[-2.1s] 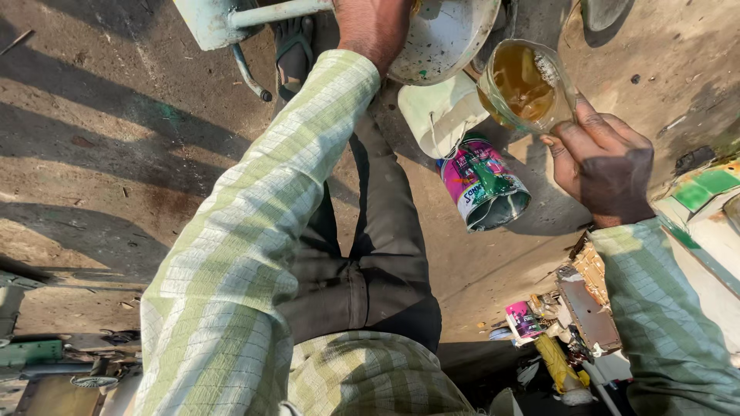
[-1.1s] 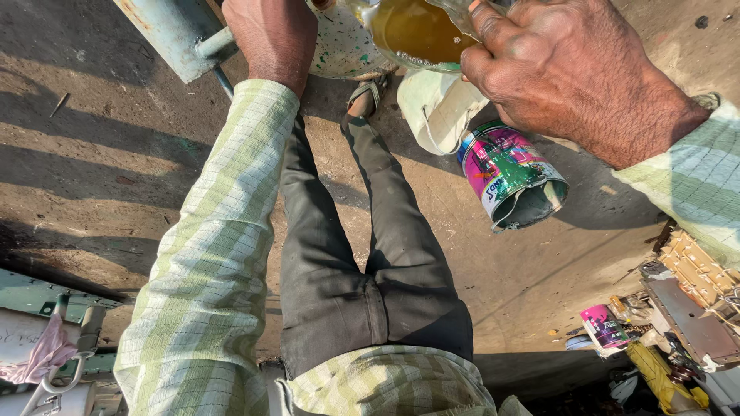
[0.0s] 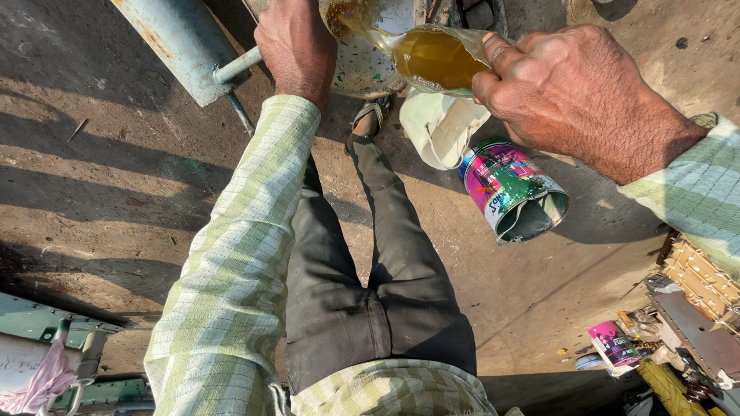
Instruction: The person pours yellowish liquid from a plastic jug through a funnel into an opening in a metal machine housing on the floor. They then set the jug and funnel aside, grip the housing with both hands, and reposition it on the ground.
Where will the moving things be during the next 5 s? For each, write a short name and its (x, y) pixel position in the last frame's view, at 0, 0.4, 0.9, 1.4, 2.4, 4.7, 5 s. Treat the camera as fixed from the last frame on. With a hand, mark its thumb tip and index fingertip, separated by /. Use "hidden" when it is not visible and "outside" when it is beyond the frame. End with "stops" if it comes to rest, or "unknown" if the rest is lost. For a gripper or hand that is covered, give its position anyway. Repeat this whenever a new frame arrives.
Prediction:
clear plastic jug: (442, 60) (450, 62) (455, 64) (458, 66) (467, 63) (421, 64) (470, 68)
white paint-speckled funnel: (363, 44) (370, 35) (372, 32) (377, 35) (373, 26) (346, 45) (358, 40)
left hand: (309, 16)/(307, 1) (313, 16)/outside (313, 12)/outside (328, 12)/outside (330, 10)/outside (288, 13)/(286, 21) (295, 8)/(294, 16)
right hand: (504, 92)/(495, 73) (508, 97)/(504, 80) (511, 98)/(512, 84) (519, 100)/(522, 87) (519, 98)/(524, 88) (508, 93)/(515, 81) (530, 105)/(534, 88)

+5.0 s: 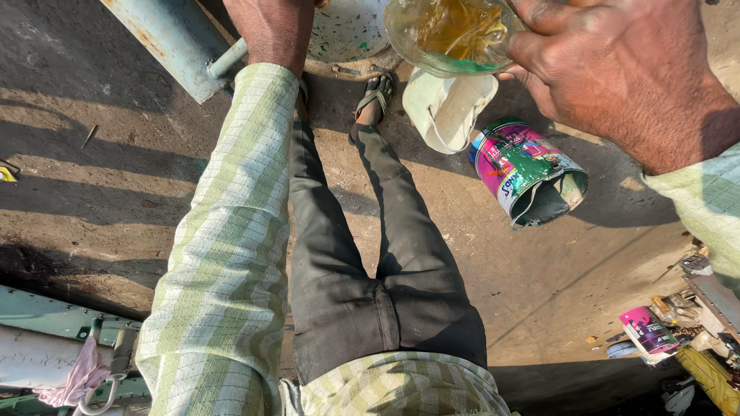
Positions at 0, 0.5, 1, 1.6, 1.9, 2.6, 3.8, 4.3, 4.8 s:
clear plastic jug: (453, 32) (445, 53) (417, 44) (411, 55) (417, 43) (471, 54) (481, 92) (482, 99) (483, 105)
white paint-speckled funnel: (347, 21) outside outside outside outside outside outside outside outside
left hand: outside/(277, 1) outside outside outside outside outside outside outside/(158, 1) outside
right hand: (525, 71)/(529, 49) (479, 96)/(496, 78) (465, 78)/(474, 83) (438, 81)/(452, 89) (445, 69)/(459, 76) (480, 110)/(498, 98) (462, 101)/(471, 107) (442, 86)/(446, 89) (442, 86)/(451, 93)

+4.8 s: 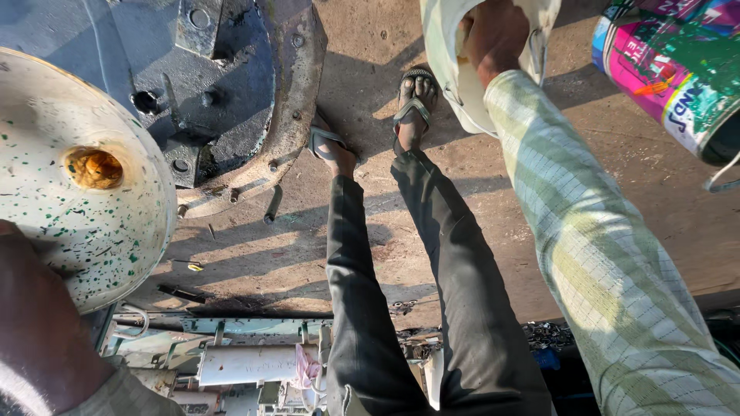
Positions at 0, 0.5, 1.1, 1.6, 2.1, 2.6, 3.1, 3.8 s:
clear plastic jug: (514, 46) (512, 71) (559, 106) (597, 128) (580, 141) (604, 146) (572, 128) (636, 115)
white paint-speckled funnel: (67, 179) (85, 117) (88, 68) (94, 62) (84, 77) (87, 70) (81, 78) (88, 42)
left hand: (22, 241)/(37, 254) (42, 169)/outside (69, 117)/outside (90, 103)/outside (69, 120)/outside (45, 110)/outside (56, 136)/outside (93, 94)/(38, 99)
right hand: (457, 22)/(479, 21) (511, 114)/(516, 106) (557, 160)/(564, 153) (591, 188)/(596, 179) (577, 203)/(585, 194) (592, 210)/(602, 199) (581, 185)/(590, 176) (634, 177)/(649, 158)

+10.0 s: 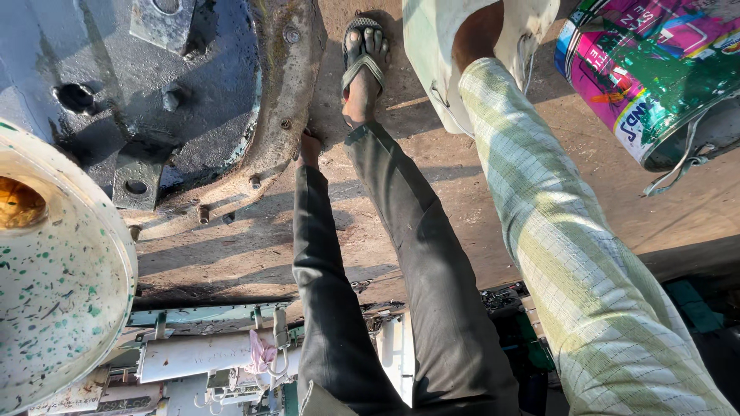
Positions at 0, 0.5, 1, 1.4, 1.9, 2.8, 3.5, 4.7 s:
clear plastic jug: (491, 22) (508, 31) (528, 42) (600, 114) (197, 283) (108, 331) outside (116, 227)
white paint-speckled funnel: (28, 201) (13, 225) (38, 151) (114, 133) (173, 86) (210, 85) (119, 87) outside
right hand: (457, 2)/(470, 3) (463, 2)/(470, 7) (534, 91)/(542, 83) (639, 201)/(680, 203) (374, 376)/outside unknown

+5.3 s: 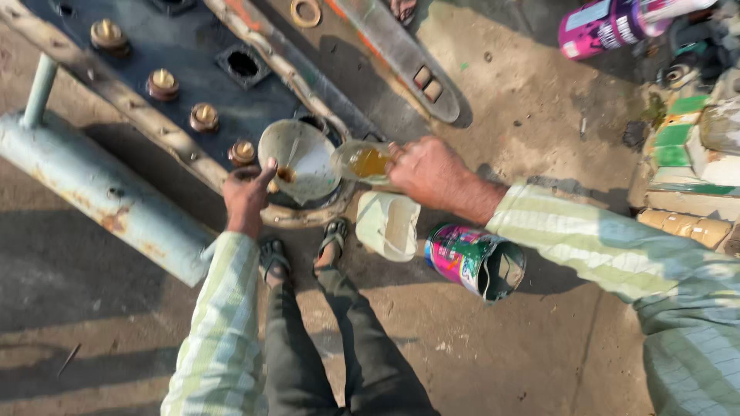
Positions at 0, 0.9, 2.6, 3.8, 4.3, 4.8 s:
clear plastic jug: (364, 162) (345, 169) (341, 183) (397, 228) (395, 231) (392, 233)
white paint-speckled funnel: (299, 159) (309, 176) (318, 186) (251, 189) hidden hidden
left hand: (272, 161)/(263, 172) (277, 169)/(262, 167) (276, 177)/(274, 180) (212, 216)/(200, 203) unknown
right hand: (401, 176)/(401, 166) (382, 179)/(386, 175) (377, 190)/(378, 181) (385, 241)/(393, 241) (376, 236)/(379, 238) (383, 240)/(386, 241)

